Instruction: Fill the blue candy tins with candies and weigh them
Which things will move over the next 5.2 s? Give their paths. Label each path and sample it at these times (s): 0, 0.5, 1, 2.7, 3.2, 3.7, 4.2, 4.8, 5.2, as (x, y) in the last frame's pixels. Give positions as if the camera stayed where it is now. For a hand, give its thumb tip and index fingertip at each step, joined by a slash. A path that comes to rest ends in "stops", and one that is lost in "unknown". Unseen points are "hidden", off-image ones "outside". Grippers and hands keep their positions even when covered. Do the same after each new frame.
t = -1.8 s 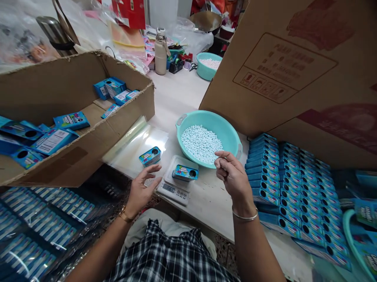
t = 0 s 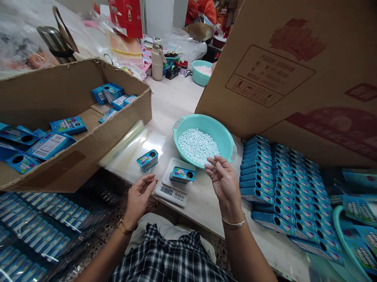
blue candy tin: (183, 175) (183, 175) (183, 175) (257, 205) (257, 202) (258, 200) hidden hidden hidden
blue candy tin: (147, 161) (147, 161) (147, 161) (147, 161) (147, 161) (147, 159) (180, 174) (184, 175) (184, 175)
left hand: (157, 182)/(154, 177) (157, 184)/(156, 179) (157, 182)/(155, 174) (245, 200)/(238, 187) unknown
right hand: (216, 161)/(215, 158) (189, 171)/(190, 160) (223, 166)/(220, 161) (247, 204)/(256, 196) (268, 209)/(258, 196) (270, 208)/(261, 196) (234, 173)/(235, 160) (190, 154)/(191, 153) (215, 139)/(213, 140)

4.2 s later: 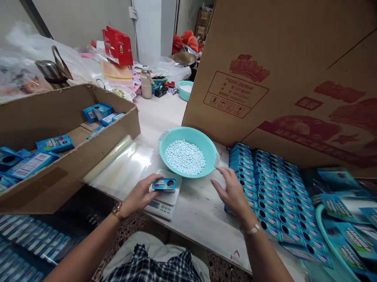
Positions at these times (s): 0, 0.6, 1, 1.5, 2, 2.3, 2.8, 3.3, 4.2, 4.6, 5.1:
blue candy tin: (164, 185) (169, 186) (169, 186) (171, 185) (171, 182) (172, 181) (172, 181) (171, 181) (165, 182) stops
handful of pale blue candies: hidden hidden (195, 157) (200, 159) (183, 169) (180, 172) (179, 174) (180, 173) (203, 159) hidden hidden
left hand: (161, 190)/(165, 178) (130, 185)/(122, 171) (144, 185)/(140, 170) (174, 190)/(176, 178) (176, 188)/(177, 174) (175, 187)/(177, 174) (175, 188)/(177, 173) (176, 188)/(176, 177) (150, 181)/(151, 173) (155, 182)/(158, 173) (162, 178)/(164, 177)
right hand: (214, 181)/(215, 168) (176, 165)/(178, 165) (199, 149)/(197, 151) (205, 152)/(203, 152) (192, 154)/(187, 162) (189, 158)/(183, 165) (186, 160)/(180, 168) (188, 158)/(184, 168) (210, 145)/(204, 155) (188, 151)/(189, 156) (175, 166)/(176, 172)

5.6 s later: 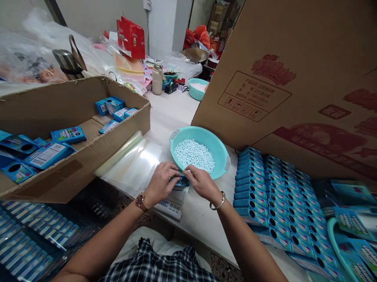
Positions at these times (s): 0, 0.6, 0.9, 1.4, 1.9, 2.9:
blue candy tin: (180, 182) (178, 183) (178, 183) (178, 182) (202, 208) (249, 220)
left hand: (180, 178)/(183, 178) (159, 173)/(161, 170) (152, 176)/(152, 173) (176, 190)/(177, 171) (208, 200)/(213, 189) (269, 225)/(256, 217)
right hand: (185, 171)/(185, 176) (190, 177)/(187, 172) (210, 162)/(207, 162) (204, 163)/(201, 169) (241, 181)/(230, 185) (253, 236)/(244, 229)

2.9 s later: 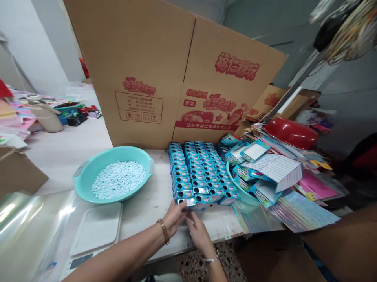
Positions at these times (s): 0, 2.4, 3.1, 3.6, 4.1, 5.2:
blue candy tin: (186, 204) (182, 197) stops
blue candy tin: hidden hidden hidden (111, 222) (107, 224) (138, 231)
blue candy tin: hidden hidden hidden (127, 200) (148, 194) (151, 210)
right hand: (186, 216)/(183, 215) (117, 190)/(115, 187) (109, 196)/(115, 181) (134, 204)/(130, 195) (154, 194)/(154, 186) (156, 200)/(143, 211)

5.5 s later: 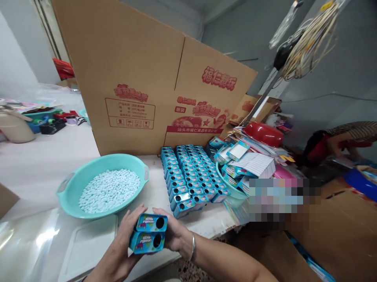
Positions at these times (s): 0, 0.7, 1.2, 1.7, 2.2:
blue candy tin: (147, 243) (149, 234) (133, 236) (58, 208) (74, 192)
blue candy tin: (151, 223) (148, 221) (130, 218) (49, 197) (65, 183)
left hand: (144, 240)/(145, 211) (153, 237)/(142, 216) (137, 237)/(121, 216) (71, 208)/(42, 199) (86, 191)/(61, 186)
right hand: (155, 207)/(140, 227) (158, 223)/(155, 209) (157, 207)/(150, 197) (93, 177)/(99, 177) (101, 213)/(99, 209)

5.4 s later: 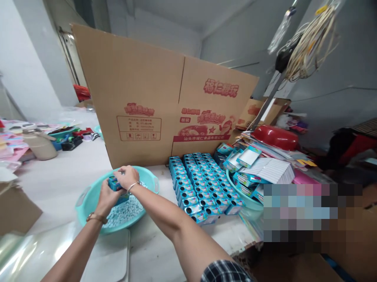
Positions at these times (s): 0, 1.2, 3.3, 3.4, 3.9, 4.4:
blue candy tin: (115, 186) (117, 196) hidden hidden hidden (120, 193)
blue candy tin: (113, 180) (114, 189) hidden hidden hidden (116, 186)
left hand: (127, 187)/(116, 180) (125, 198)/(116, 185) unknown
right hand: (114, 172)/(116, 173) (118, 179)/(116, 182) (117, 172)/(117, 176) (117, 174)/(117, 178) (120, 179)/(119, 181) (128, 171)/(124, 175)

